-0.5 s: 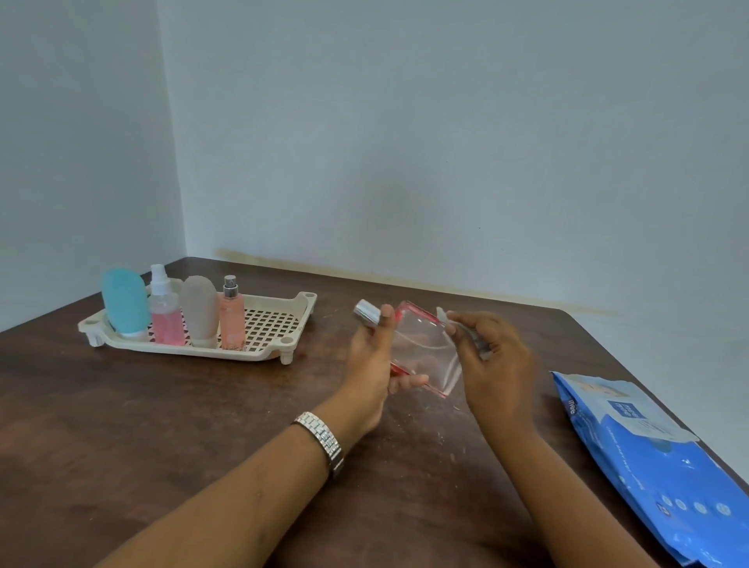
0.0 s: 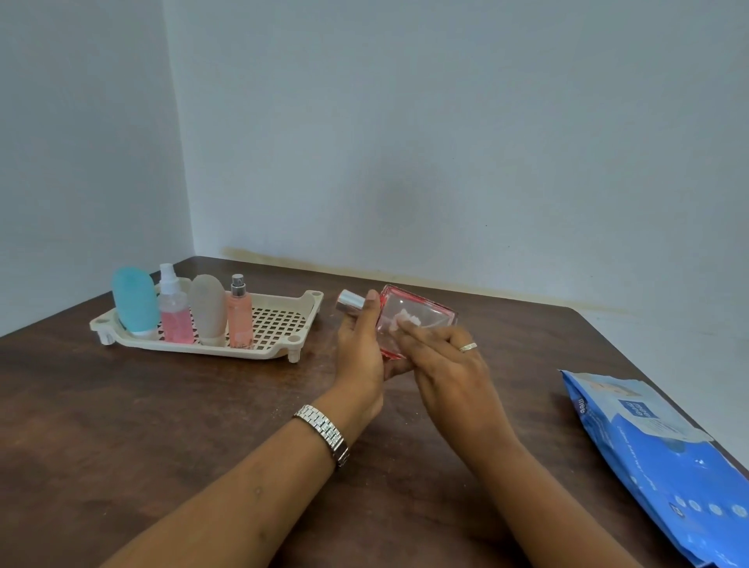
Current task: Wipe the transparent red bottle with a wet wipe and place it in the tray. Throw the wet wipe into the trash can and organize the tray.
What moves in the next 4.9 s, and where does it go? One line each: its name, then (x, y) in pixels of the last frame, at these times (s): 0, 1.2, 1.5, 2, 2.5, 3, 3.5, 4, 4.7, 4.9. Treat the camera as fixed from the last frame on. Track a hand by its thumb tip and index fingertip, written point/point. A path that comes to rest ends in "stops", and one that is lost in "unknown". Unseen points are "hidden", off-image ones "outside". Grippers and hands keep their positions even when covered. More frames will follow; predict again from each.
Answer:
transparent red perfume bottle: (407, 320) (389, 321) (376, 326) (383, 333) (281, 281) (287, 284) (287, 294) (287, 295) (282, 306) (282, 306)
crumpled white wet wipe: (406, 320) (401, 334) (429, 339) (423, 337) (335, 329) (329, 336) (329, 341) (335, 342) (382, 338) (445, 355)
left hand: (376, 289)/(391, 298) (357, 282)/(367, 292) (350, 277)/(354, 298) (384, 302)/(364, 311) (283, 272)/(264, 253) (288, 286)/(275, 268) (295, 300)/(271, 276) (300, 300)/(271, 269) (359, 359)/(355, 348) (426, 378)/(421, 370)
right hand: (412, 357)/(398, 325) (412, 361)/(392, 346) (440, 353)/(425, 339) (422, 346)/(413, 329) (335, 333)/(326, 317) (330, 337)/(319, 324) (328, 341)/(320, 330) (333, 341)/(327, 330) (390, 348)/(383, 322) (453, 368)/(451, 341)

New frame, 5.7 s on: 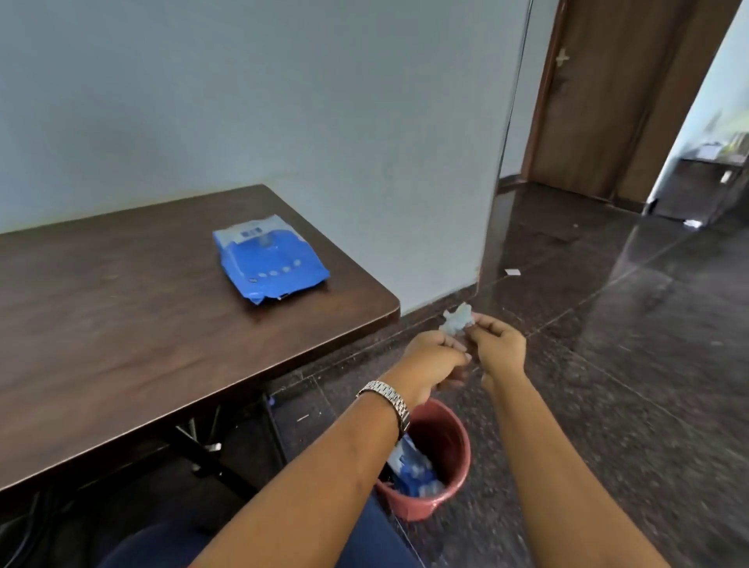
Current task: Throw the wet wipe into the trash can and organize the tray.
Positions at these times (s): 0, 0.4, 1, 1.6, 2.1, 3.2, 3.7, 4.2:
crumpled white wet wipe: (458, 320) (430, 410) hidden hidden hidden hidden hidden hidden
left hand: (469, 359)/(468, 353) (417, 391)/(417, 385) (415, 439)/(417, 431) (427, 400)/(428, 395) (450, 294)/(454, 294) outside outside outside
right hand: (467, 329)/(465, 321) (431, 414)/(436, 409) (439, 452)/(443, 444) (448, 393)/(451, 390) (457, 268)/(465, 263) outside outside outside

